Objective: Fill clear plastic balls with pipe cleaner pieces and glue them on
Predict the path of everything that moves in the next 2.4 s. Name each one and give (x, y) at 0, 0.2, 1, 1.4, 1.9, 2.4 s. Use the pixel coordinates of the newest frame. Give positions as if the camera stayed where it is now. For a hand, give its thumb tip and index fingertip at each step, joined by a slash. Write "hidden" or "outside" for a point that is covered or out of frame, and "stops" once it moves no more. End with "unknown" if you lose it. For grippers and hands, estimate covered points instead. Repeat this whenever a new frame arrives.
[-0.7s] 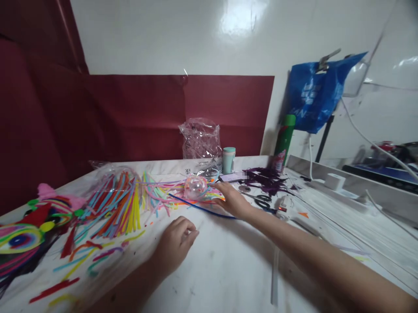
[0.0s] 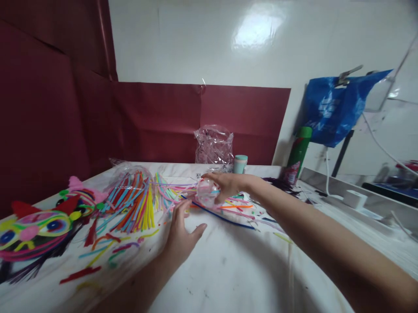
clear plastic ball with pink pieces: (208, 191) (211, 224) (209, 224) stops
light blue pipe cleaner: hidden hidden (219, 201) (215, 198) (215, 195) (236, 195)
white hot glue gun: (310, 226) (310, 226) (310, 226) (305, 224) (296, 208) (253, 243)
left hand: (202, 225)/(193, 203) (212, 233)/(197, 201) (212, 222)/(201, 206) (208, 221)/(199, 205) (206, 228)/(197, 208) (209, 234)/(200, 206)
right hand: (218, 204)/(201, 177) (221, 234)/(198, 200) (316, 215)/(312, 213) (310, 231)/(306, 221) (293, 218)/(285, 222) (254, 257)/(252, 259)

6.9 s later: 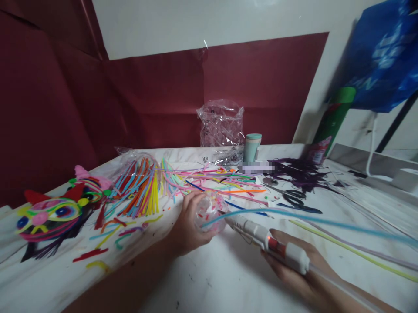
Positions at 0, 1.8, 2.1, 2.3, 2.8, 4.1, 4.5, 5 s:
clear plastic ball with pink pieces: (210, 214) (208, 206) (205, 205) (207, 208) (211, 215) (214, 220) (213, 219) (214, 216)
light blue pipe cleaner: (268, 210) (232, 174) (234, 179) (245, 186) (241, 183) (286, 238) (286, 236) (285, 232)
white hot glue gun: (266, 241) (303, 193) (363, 213) (363, 215) (367, 221) stops
left hand: (214, 228)/(208, 196) (209, 208)/(199, 188) (209, 211)/(199, 189) (208, 218)/(201, 191) (215, 230)/(210, 197) (214, 234)/(213, 196) (216, 240)/(211, 196) (213, 237)/(209, 194)
right hand: (265, 252)/(280, 265) (305, 205)/(305, 201) (372, 217)/(373, 216) (377, 212)/(369, 214) (270, 240)/(256, 232) (233, 223)/(231, 227) (235, 221)/(232, 225) (238, 220)/(235, 222)

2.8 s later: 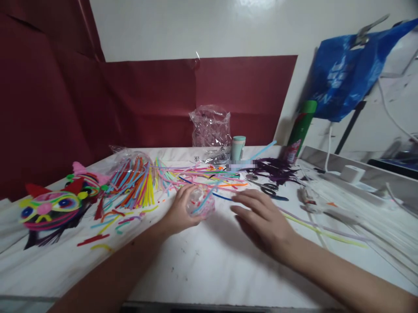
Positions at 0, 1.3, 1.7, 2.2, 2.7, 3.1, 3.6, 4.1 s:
light blue pipe cleaner: (225, 177) (256, 215) (256, 213) (256, 211) (257, 210) (255, 204) (255, 203) (257, 207)
left hand: (204, 215)/(200, 188) (203, 216)/(202, 188) (204, 220)/(201, 187) (202, 220)/(199, 186) (202, 221)/(200, 188) (202, 219)/(198, 187) (204, 221)/(199, 189) (203, 223)/(202, 189)
right hand: (242, 213)/(232, 208) (218, 207)/(217, 211) (219, 206)/(217, 209) (222, 206)/(219, 207) (224, 201)/(222, 204) (223, 202)/(219, 204) (223, 202)/(218, 204) (221, 205)/(218, 208)

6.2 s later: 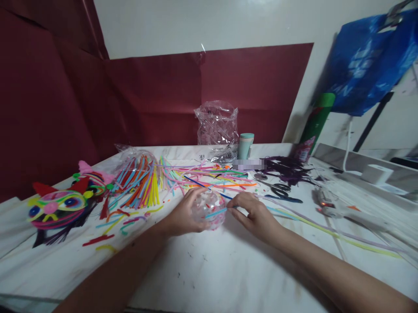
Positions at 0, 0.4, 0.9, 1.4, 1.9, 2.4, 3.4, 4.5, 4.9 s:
light blue pipe cleaner: (269, 210) (269, 211) (269, 215) (240, 211) (235, 217) (234, 215) (233, 216) (234, 205) (236, 199)
left hand: (209, 226)/(208, 190) (209, 227)/(208, 191) (212, 227)/(208, 193) (206, 225)/(208, 193) (208, 226)/(208, 195) (206, 225)/(206, 193) (199, 202)/(208, 191) (206, 216)/(204, 189) (208, 211)/(202, 187)
right hand: (231, 208)/(228, 211) (230, 207)/(228, 211) (227, 210)/(228, 212) (226, 215)/(226, 216) (224, 218)/(224, 222) (225, 218)/(225, 219) (222, 217)/(225, 219) (255, 181)/(253, 176) (385, 104)/(359, 115)

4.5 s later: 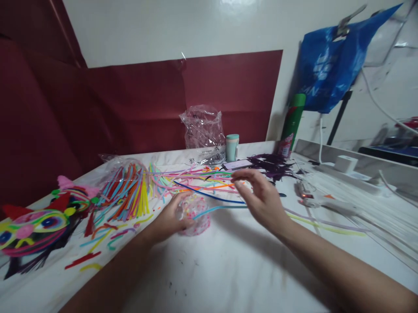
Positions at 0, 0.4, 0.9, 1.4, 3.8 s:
light blue pipe cleaner: (222, 207) (224, 201) (222, 199) (217, 192) (234, 198)
white hot glue gun: (310, 195) (310, 195) (310, 195) (315, 194) (242, 223)
left hand: (195, 221)/(192, 194) (197, 216)/(190, 192) (195, 208)/(189, 190) (193, 205)/(185, 189) (199, 223)/(191, 193)
right hand: (236, 183)/(235, 178) (334, 107)/(317, 117) (320, 187)/(314, 183) (322, 200)/(319, 198) (245, 232)/(250, 241)

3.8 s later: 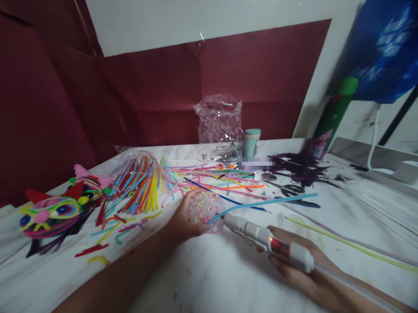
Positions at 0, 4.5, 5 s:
clear plastic ball with pink pieces: (207, 211) (199, 203) (199, 206)
light blue pipe cleaner: (254, 204) (220, 185) (193, 158)
white hot glue gun: (269, 243) (287, 220) (287, 220)
left hand: (210, 229)/(202, 192) (191, 206)/(193, 183) (192, 203)/(200, 188)
right hand: (269, 251)/(276, 263) (276, 231)/(266, 228) (275, 235)/(263, 227)

